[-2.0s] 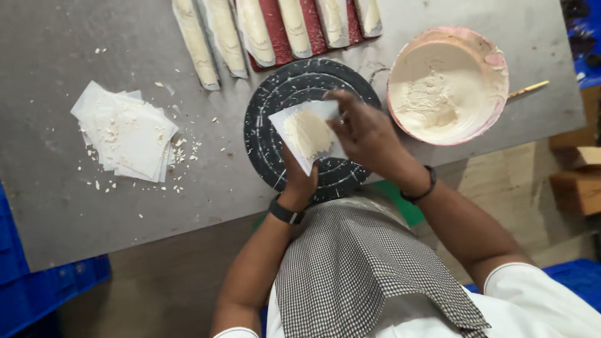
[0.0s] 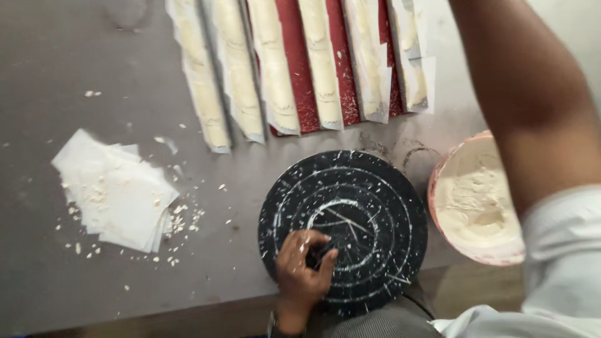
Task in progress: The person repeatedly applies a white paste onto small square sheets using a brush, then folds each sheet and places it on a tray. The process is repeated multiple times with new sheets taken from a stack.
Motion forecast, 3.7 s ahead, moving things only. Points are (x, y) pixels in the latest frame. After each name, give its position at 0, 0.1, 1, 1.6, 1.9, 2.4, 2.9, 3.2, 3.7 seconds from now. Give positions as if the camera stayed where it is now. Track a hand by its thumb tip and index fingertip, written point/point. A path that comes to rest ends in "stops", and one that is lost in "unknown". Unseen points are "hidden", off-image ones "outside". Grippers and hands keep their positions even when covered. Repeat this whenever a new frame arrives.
blank translucent square sheet: hidden hidden (113, 210) (345, 225) (341, 233) (338, 236) (343, 237) stops
wooden-handled brush: outside outside outside outside outside (582, 188) outside (541, 174) outside
left hand: (336, 245)/(322, 240) (330, 235)/(321, 234) (65, 221)/(51, 222) (335, 261)/(314, 236) (305, 249)/(288, 231) (307, 235)/(296, 222) (317, 236)/(309, 226) (323, 239)/(317, 230) (325, 242)/(320, 235)

